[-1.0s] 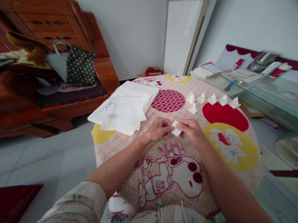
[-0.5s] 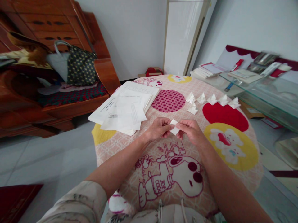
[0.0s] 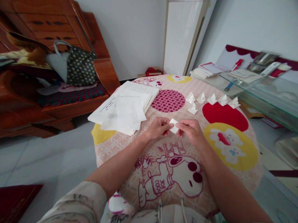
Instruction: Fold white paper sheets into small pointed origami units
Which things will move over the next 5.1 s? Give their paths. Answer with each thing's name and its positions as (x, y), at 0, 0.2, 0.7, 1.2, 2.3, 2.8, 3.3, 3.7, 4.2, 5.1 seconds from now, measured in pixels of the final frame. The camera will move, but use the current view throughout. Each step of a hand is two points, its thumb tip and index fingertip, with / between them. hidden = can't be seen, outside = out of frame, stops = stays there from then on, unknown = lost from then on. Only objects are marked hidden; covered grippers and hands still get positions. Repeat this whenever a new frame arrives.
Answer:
left hand: (174, 124)/(171, 129) (172, 120)/(170, 125) (173, 122)/(169, 126) (168, 120)/(168, 123) (170, 124)/(169, 128) (173, 127)/(171, 130) (172, 124)/(170, 128) stops
right hand: (176, 124)/(178, 132) (178, 123)/(181, 131) (170, 128)/(171, 131) (180, 123)/(173, 121) (172, 127)/(174, 129) (175, 128)/(176, 130) (175, 123)/(176, 127) (176, 123)/(177, 128) (174, 124)/(176, 131) (172, 126)/(175, 133)

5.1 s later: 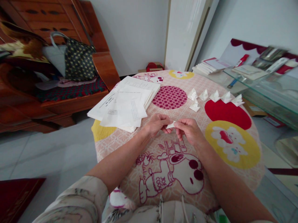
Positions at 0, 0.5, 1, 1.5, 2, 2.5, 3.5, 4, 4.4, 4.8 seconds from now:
white folded origami unit: (171, 125) (174, 124) (175, 124) (175, 124) (173, 119) (174, 122) (174, 128) stops
left hand: (174, 122)/(171, 125) (175, 129)/(173, 131) (178, 130)/(176, 131) (177, 127)/(174, 130) (173, 115)/(171, 121) (173, 117)/(170, 121) (170, 127)/(173, 124) (169, 127)/(171, 126) (173, 125)/(172, 126) (173, 125)/(173, 126)
right hand: (174, 124)/(176, 130) (174, 124)/(179, 131) (177, 124)/(180, 130) (178, 123)/(181, 130) (176, 122)/(174, 126) (176, 119)/(172, 120) (176, 119)/(172, 120) (177, 123)/(174, 123) (176, 124)/(177, 128) (178, 124)/(178, 128)

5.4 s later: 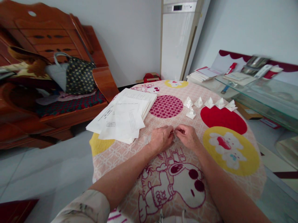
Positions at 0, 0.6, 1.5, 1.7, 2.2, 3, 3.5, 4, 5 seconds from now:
white folded origami unit: (174, 135) (174, 136) (171, 136) (170, 135) (169, 135) (167, 132) (168, 133) (171, 133) (175, 137)
left hand: (172, 134)/(171, 133) (168, 133)/(169, 134) (166, 135)/(169, 136) (164, 135)/(166, 136) (166, 135)/(164, 137) (164, 134)/(167, 130) (163, 134)/(168, 130) (165, 136)/(171, 132) (169, 136)/(170, 137)
right hand: (177, 132)/(175, 134) (180, 134)/(172, 134) (176, 135)/(173, 136) (176, 135)/(174, 137) (170, 136)/(170, 137) (169, 136)/(168, 136) (168, 135)/(169, 137) (173, 136)/(170, 133) (181, 137)/(174, 136)

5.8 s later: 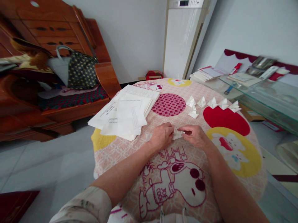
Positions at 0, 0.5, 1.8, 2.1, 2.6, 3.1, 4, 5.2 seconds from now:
white folded origami unit: (178, 134) (178, 133) (175, 134) (174, 133) (175, 134) (172, 133) (168, 133) (167, 133)
left hand: (172, 134)/(172, 135) (172, 133)/(171, 136) (173, 128)/(172, 130) (166, 123)/(168, 124) (173, 129)/(174, 129) (170, 126)/(168, 128) (162, 127)/(161, 131) (163, 126)/(162, 132)
right hand: (183, 135)/(176, 130) (185, 135)/(177, 130) (179, 129)/(181, 135) (185, 131)/(180, 128) (184, 135)/(177, 133) (181, 135)/(178, 138) (174, 139)/(172, 142) (174, 138)/(172, 142)

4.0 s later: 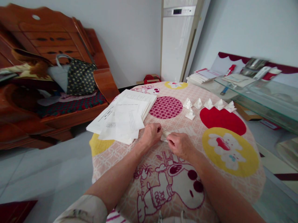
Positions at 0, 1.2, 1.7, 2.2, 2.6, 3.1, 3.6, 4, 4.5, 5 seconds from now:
white folded origami unit: (165, 136) (165, 136) (166, 135) (166, 135) (167, 135) (165, 134) (167, 130) (197, 116) (200, 113) (200, 112)
right hand: (171, 141)/(170, 145) (172, 140)/(170, 144) (173, 139)/(171, 143) (174, 138)/(174, 141) (173, 138)/(173, 142) (171, 140)/(172, 145) (175, 136)/(174, 140) (201, 121)/(198, 123) (204, 117)/(201, 117) (203, 116)/(201, 117)

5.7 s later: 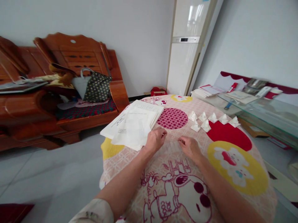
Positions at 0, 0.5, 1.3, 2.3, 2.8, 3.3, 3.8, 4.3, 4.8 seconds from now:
small white printed paper sheet: (138, 128) (138, 127) (163, 137) (173, 139) (177, 142) (176, 147) (174, 146) stops
left hand: (164, 134)/(166, 135) (149, 133)/(150, 127) (159, 125)/(160, 121) (171, 142)/(175, 129) (172, 148)/(169, 152) (169, 145)/(165, 149) (164, 142)/(162, 144) (161, 141)/(161, 144) (161, 141)/(161, 145)
right hand: (180, 142)/(178, 143) (180, 142)/(178, 143) (172, 148)/(170, 133) (188, 147)/(177, 139) (186, 152)/(189, 155) (185, 146)/(187, 149) (182, 142)/(183, 145) stops

